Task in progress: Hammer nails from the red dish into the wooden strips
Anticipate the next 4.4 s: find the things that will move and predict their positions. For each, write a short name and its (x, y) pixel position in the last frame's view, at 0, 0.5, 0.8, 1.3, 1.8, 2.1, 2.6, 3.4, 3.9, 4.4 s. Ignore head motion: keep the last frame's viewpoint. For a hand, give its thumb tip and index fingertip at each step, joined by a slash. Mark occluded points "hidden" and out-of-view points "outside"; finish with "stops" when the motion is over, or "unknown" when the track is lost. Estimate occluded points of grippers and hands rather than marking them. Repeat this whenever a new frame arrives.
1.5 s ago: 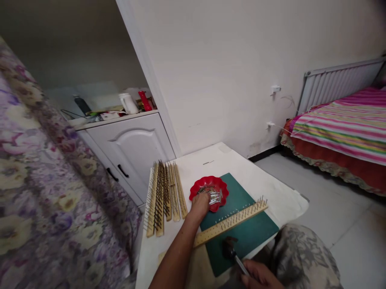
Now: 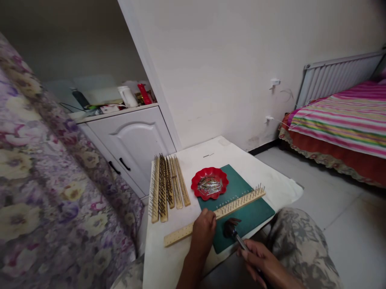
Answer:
claw hammer with black grip: (242, 244) (241, 243) (237, 233) (231, 225) (234, 241) (235, 242) (236, 243) stops
small steel nail: hidden hidden hidden hidden hidden hidden hidden (206, 194) (206, 215) (209, 213)
left hand: (213, 218)/(216, 222) (218, 215)/(219, 220) (217, 216)/(219, 221) (216, 217)/(217, 222) (213, 217)/(216, 219) (207, 207)/(210, 210) (212, 188)/(214, 189) (203, 197)/(207, 198) (205, 218)/(209, 221) (206, 215)/(210, 218)
right hand: (240, 249)/(240, 258) (240, 249)/(241, 260) (234, 238)/(235, 247) (226, 228)/(230, 236) (232, 247)/(238, 258) (235, 252)/(239, 261) unknown

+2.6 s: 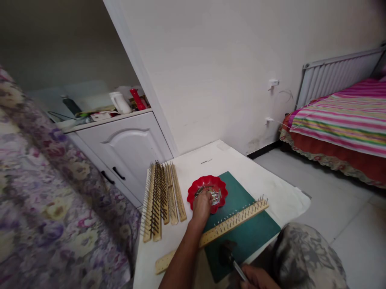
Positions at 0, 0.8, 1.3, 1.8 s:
small steel nail: hidden (203, 209) (204, 235) (207, 232)
left hand: (210, 200)/(212, 201) (200, 214)/(204, 213) (202, 240)/(207, 243) (203, 235)/(208, 239)

